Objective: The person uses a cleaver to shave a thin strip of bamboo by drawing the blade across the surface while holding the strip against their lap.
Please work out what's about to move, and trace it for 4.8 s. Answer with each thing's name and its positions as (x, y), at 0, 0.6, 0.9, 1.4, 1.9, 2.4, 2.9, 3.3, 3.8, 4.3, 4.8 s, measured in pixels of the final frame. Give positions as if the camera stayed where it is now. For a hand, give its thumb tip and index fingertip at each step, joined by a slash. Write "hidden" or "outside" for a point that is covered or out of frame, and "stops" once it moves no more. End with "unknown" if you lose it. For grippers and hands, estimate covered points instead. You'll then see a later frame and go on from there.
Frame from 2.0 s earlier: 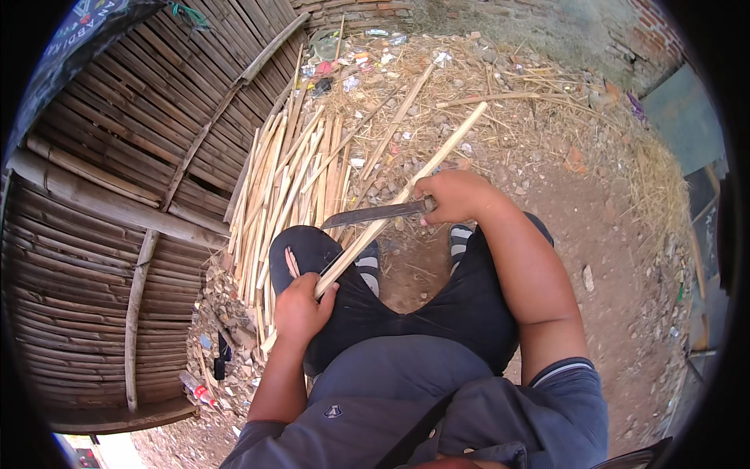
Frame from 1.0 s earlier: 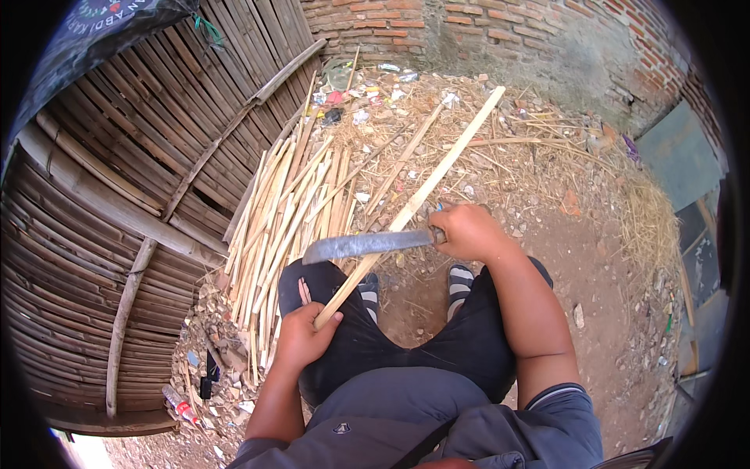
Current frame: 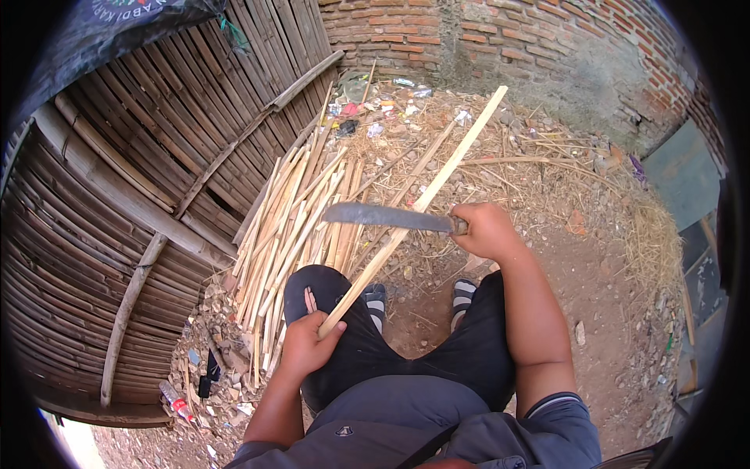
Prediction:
long steel cleaver: (398, 218) (367, 267) (368, 275) (358, 275) (360, 278) (362, 277) (373, 263) (368, 267) (371, 255) (377, 236) (379, 226)
long pale bamboo strip: (401, 233) (393, 240) (378, 248) (375, 240) (364, 238) (371, 226) (388, 224) (388, 223) (387, 223) (392, 220) (395, 212)
left hand: (342, 325)/(329, 331) (328, 346)/(318, 350) (323, 352)/(312, 363) (337, 332)/(328, 342) (330, 336)/(320, 343) (333, 328)/(322, 335) (337, 320)/(323, 322) stops
right hand: (454, 237)/(458, 222) (427, 259)/(425, 245) (430, 266)/(426, 251) (434, 269)/(434, 251) (435, 262)/(432, 246) (437, 261)/(433, 244) (440, 252)/(437, 238) (435, 249)/(431, 235) (435, 245)/(436, 230) (438, 238)/(439, 223) (442, 233)/(442, 217)

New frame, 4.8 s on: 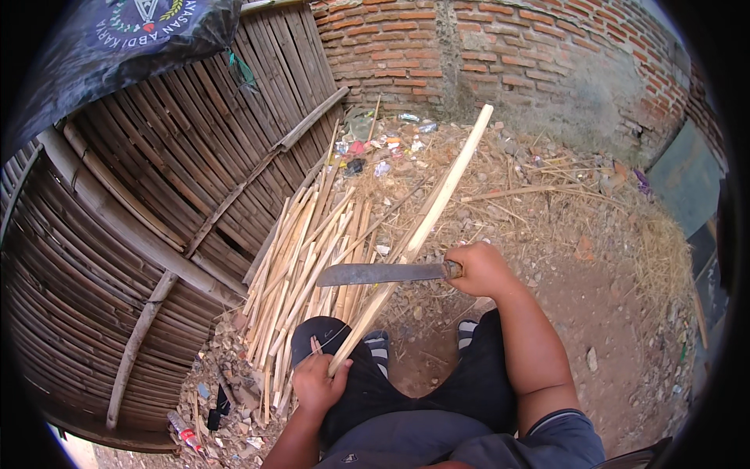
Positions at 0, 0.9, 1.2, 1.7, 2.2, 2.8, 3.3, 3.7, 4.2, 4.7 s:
long steel cleaver: (389, 273) (397, 253) (397, 253) (398, 252) (398, 252) (398, 252) (406, 240) (404, 249) (404, 246) (394, 266)

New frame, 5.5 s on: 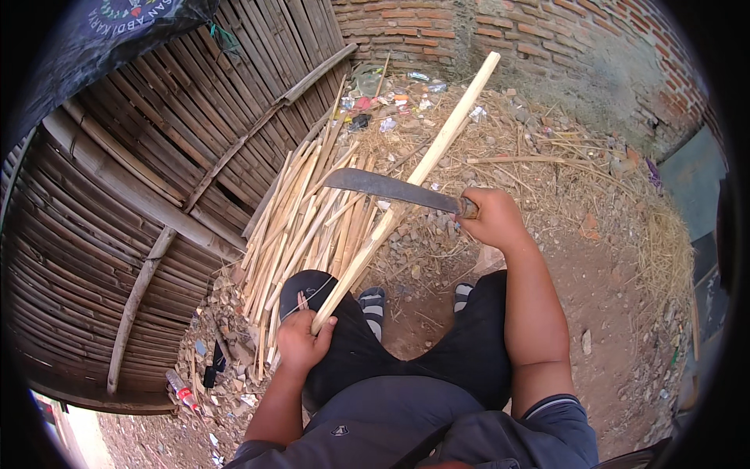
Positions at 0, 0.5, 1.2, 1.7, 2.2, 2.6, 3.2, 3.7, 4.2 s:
long steel cleaver: (401, 191) (398, 208) (400, 206) (419, 196) (406, 216) (395, 178) (388, 234) (389, 218) (403, 202)
long pale bamboo strip: (393, 216) (398, 252) (410, 239) (404, 215) (391, 231) (385, 209) (384, 209) (375, 195) (377, 213)
left hand: (332, 319)/(316, 324) (331, 360)/(319, 361) (346, 347)/(332, 351) (354, 322)/(341, 330) (349, 313)/(339, 317) (342, 310)/(333, 313) stops
right hand: (459, 223)/(465, 212) (456, 239)/(466, 226) (452, 242)/(464, 224) (472, 230)/(481, 218) (463, 234)/(463, 220) (449, 220)/(454, 207) (455, 241)/(455, 227) (452, 236)/(455, 220) (457, 226)/(465, 215)

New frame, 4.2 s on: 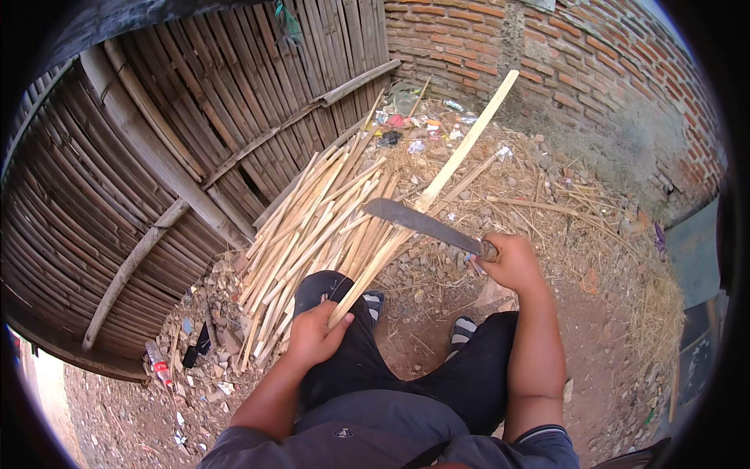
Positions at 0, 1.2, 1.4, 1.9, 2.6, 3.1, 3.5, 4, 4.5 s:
long steel cleaver: (430, 227) (437, 221) (413, 255) (424, 230) (421, 237) (421, 237) (420, 237) (420, 238) (413, 246)
long pale bamboo strip: (404, 233) (411, 227) (411, 230) (399, 238) (395, 243) (394, 244) (394, 244) (392, 244) (412, 234)
right hand: (476, 260)/(486, 251) (473, 259)/(483, 245) (464, 272)/(471, 258) (469, 263)/(479, 250) (466, 266)/(477, 254) (466, 268)/(475, 253) (464, 267)/(474, 254) (464, 271)/(473, 255) (462, 275)/(470, 257)

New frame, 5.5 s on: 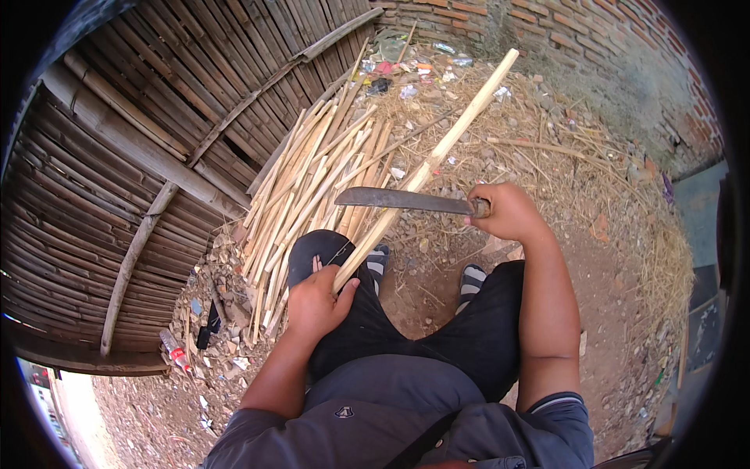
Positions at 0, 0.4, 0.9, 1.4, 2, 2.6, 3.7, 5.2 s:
long steel cleaver: (412, 200) (410, 199) (411, 200) (412, 200) (411, 200) (410, 200) (407, 205) (440, 155)
right hand: (466, 223)/(472, 204) (465, 223)/(471, 206) (468, 223)/(474, 205) (464, 223)/(473, 208) (465, 224)/(469, 209) (465, 227)/(467, 208) (462, 231)/(462, 211) (482, 199)/(495, 189)

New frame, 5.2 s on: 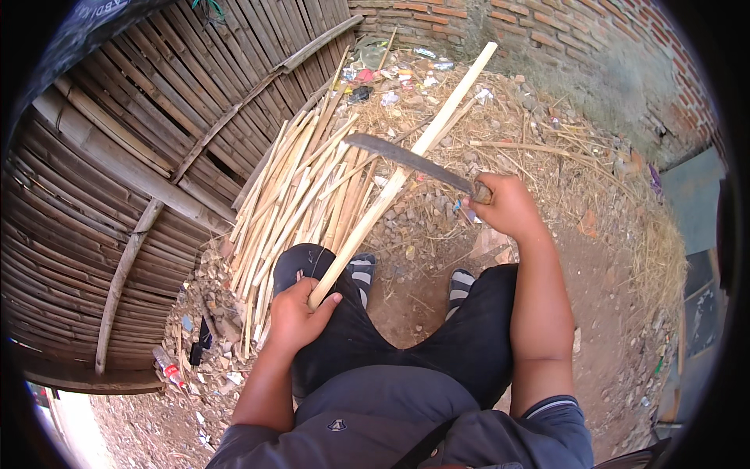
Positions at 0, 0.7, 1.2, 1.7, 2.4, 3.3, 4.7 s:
long steel cleaver: (420, 163) (389, 220) (404, 192) (424, 164) (405, 190) (403, 196) (398, 196)
right hand: (464, 205)/(477, 195) (442, 233)/(458, 219) (453, 221)/(468, 207) (463, 205)/(477, 194) (449, 219)/(462, 204) (450, 222)/(463, 209) (444, 226)/(454, 212)

